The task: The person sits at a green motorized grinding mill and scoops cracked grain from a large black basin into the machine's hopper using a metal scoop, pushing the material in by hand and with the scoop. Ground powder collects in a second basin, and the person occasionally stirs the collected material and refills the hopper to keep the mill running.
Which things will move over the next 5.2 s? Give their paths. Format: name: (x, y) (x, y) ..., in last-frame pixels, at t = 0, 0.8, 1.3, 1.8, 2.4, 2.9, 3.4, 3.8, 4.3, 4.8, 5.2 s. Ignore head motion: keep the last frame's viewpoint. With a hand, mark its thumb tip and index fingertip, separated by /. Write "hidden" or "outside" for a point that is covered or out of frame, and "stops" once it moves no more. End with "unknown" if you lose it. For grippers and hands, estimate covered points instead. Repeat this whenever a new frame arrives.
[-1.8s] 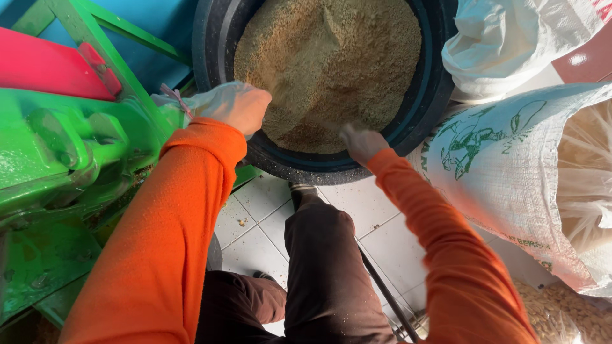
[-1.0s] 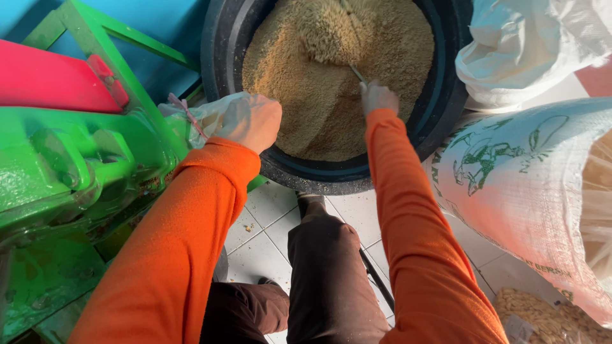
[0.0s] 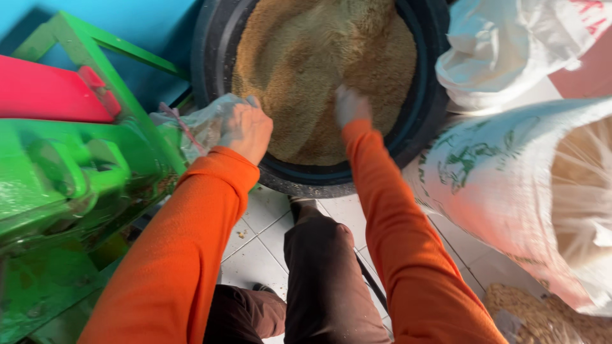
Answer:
long wooden spatula: (338, 69) (367, 108) (365, 133) (334, 112) (309, 107) (298, 109) (286, 110) (304, 119) (325, 128) (335, 127) (311, 168)
left hand: (255, 106)/(253, 94) (262, 151)/(271, 122) (200, 267)/(194, 216) (179, 306)/(170, 289) (169, 297)/(162, 283) (169, 297)/(163, 283) (173, 296)/(166, 282) (174, 291)/(168, 278) (176, 292)/(167, 283) (172, 277)/(163, 267) (173, 272)/(162, 259)
right hand: (334, 80)/(338, 83) (380, 156)/(387, 145) (385, 166)/(389, 158) (382, 98)/(392, 102) (354, 75)/(355, 88) (201, 118)/(185, 112) (303, 87)/(303, 89) (204, 125)/(197, 118) (361, 123)/(355, 130) (348, 176)/(350, 155) (342, 198)/(337, 180)

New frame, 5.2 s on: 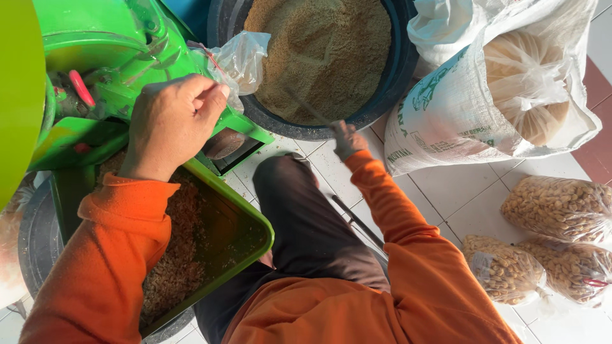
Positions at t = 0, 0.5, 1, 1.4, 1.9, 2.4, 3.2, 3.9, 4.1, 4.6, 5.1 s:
long wooden spatula: (310, 109) (273, 114) (286, 111) (281, 135) (268, 206) (111, 307) (164, 296) (115, 307) (86, 304) (105, 275) (169, 295)
left hand: (227, 89)/(215, 90) (224, 87)/(213, 87) (218, 96)/(204, 63) (159, 282)/(140, 259) (172, 282)/(152, 268) (173, 279)/(151, 265) (196, 208)/(186, 190) (178, 280)/(156, 265) (177, 276)/(152, 255) (166, 299)/(150, 300) (183, 245)/(175, 236)
right hand: (336, 134)/(332, 120) (295, 136)/(286, 117) (304, 129)/(302, 112) (353, 122)/(354, 104) (365, 229)/(352, 227) (172, 316)/(179, 315) (221, 314)/(229, 323) (179, 321)/(184, 330) (169, 322)/(165, 335) (172, 298)/(159, 312) (245, 321)/(246, 336)

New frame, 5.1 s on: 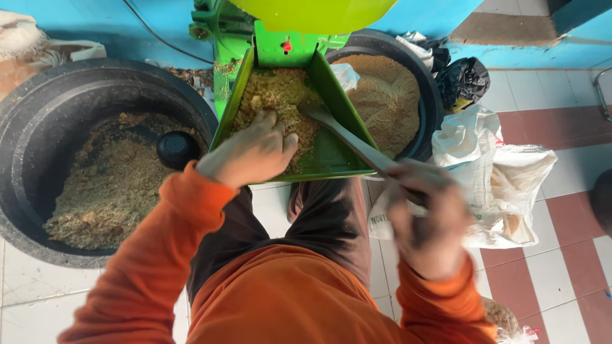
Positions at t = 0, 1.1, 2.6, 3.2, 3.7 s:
long wooden spatula: (352, 140) (304, 119) (298, 122) (305, 110) (324, 124)
left hand: (286, 149)/(281, 141) (281, 143)/(268, 142) (279, 140)/(264, 142) (277, 139)/(262, 147) (280, 138)/(262, 151)
right hand: (392, 179)/(407, 178) (332, 162)/(346, 161) (318, 177)/(329, 173) (315, 163)/(322, 159) (350, 170)/(360, 167)

